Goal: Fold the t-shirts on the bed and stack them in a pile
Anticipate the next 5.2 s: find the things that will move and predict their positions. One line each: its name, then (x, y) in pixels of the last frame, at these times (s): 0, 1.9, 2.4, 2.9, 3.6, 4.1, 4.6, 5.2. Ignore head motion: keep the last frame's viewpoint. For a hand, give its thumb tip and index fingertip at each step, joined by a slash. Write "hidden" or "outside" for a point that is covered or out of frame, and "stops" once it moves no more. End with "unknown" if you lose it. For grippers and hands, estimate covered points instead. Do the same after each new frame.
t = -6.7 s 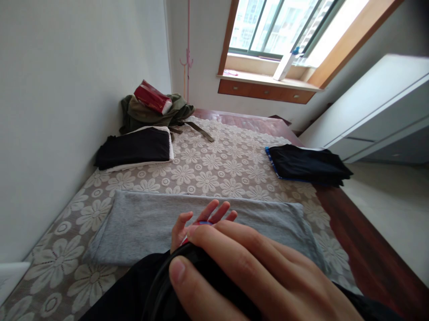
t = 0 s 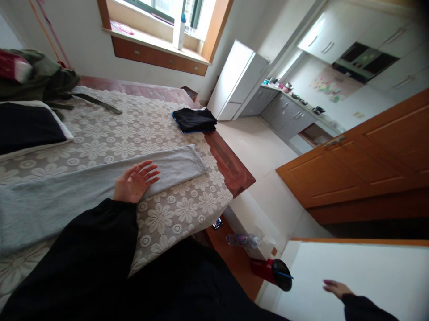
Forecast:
gray t-shirt: (104, 189) (104, 189) (104, 189) (128, 189) (130, 193) stops
right hand: (318, 274)/(326, 274) (207, 162)/(206, 167) (206, 163)/(205, 167) (201, 166)/(205, 168) (164, 179)/(157, 163) (163, 179)/(157, 163) (164, 179)/(157, 163) (174, 168)/(171, 155)

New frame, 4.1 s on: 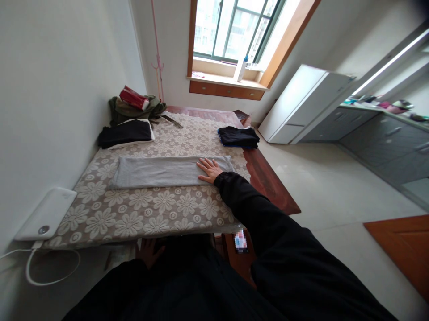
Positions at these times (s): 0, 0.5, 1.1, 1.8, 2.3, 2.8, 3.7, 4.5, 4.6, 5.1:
gray t-shirt: (173, 172) (173, 172) (173, 172) (176, 170) (174, 169) (168, 167) (204, 165) (196, 158) (187, 159) (184, 166)
left hand: (164, 246)/(161, 237) (180, 252)/(178, 241) (161, 172)/(158, 162) (126, 167)/(110, 175) (125, 158)/(114, 169) (142, 143)/(142, 138) (185, 173)/(178, 171) (174, 159)/(167, 153) (167, 161)/(159, 154) (163, 168)/(161, 161)
right hand: (198, 177)/(196, 164) (199, 178)/(196, 164) (208, 171)/(209, 161) (214, 171)/(215, 161) (213, 171)/(213, 161) (202, 149)/(194, 156) unknown

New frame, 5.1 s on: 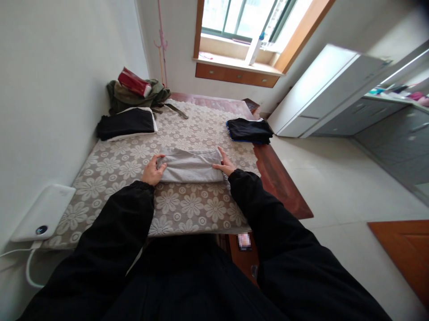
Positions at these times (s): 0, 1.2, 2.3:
right hand: (212, 166)/(213, 149) (212, 170)/(211, 159) (212, 163)/(209, 152)

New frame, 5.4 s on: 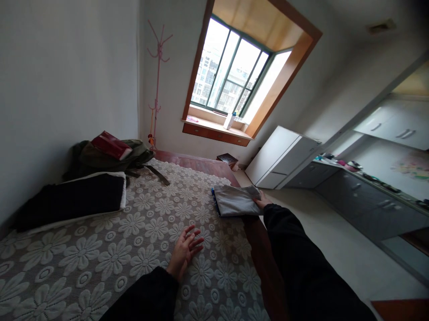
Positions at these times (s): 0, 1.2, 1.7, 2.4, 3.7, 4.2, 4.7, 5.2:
black t-shirt: (74, 199) (67, 200) (66, 201) (165, 292) (168, 291) (180, 281) (161, 244) (161, 243)
left hand: (195, 234)/(192, 227) (108, 212)/(112, 199) (94, 202)/(90, 201) outside/(177, 294) (143, 301)/(144, 276) (122, 259)/(120, 242) (96, 235)/(93, 229) (93, 230)/(95, 223)

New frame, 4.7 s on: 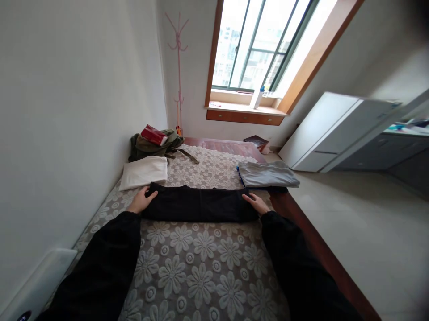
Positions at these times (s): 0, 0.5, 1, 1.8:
black t-shirt: (198, 204) (198, 204) (196, 205) (198, 233)
left hand: (157, 192)/(154, 190) (155, 190)/(155, 186) (150, 189)/(153, 188) (138, 214)/(139, 215)
right hand: (241, 198)/(243, 194) (244, 199)/(242, 186) (245, 195)/(243, 191) (260, 217)/(261, 221)

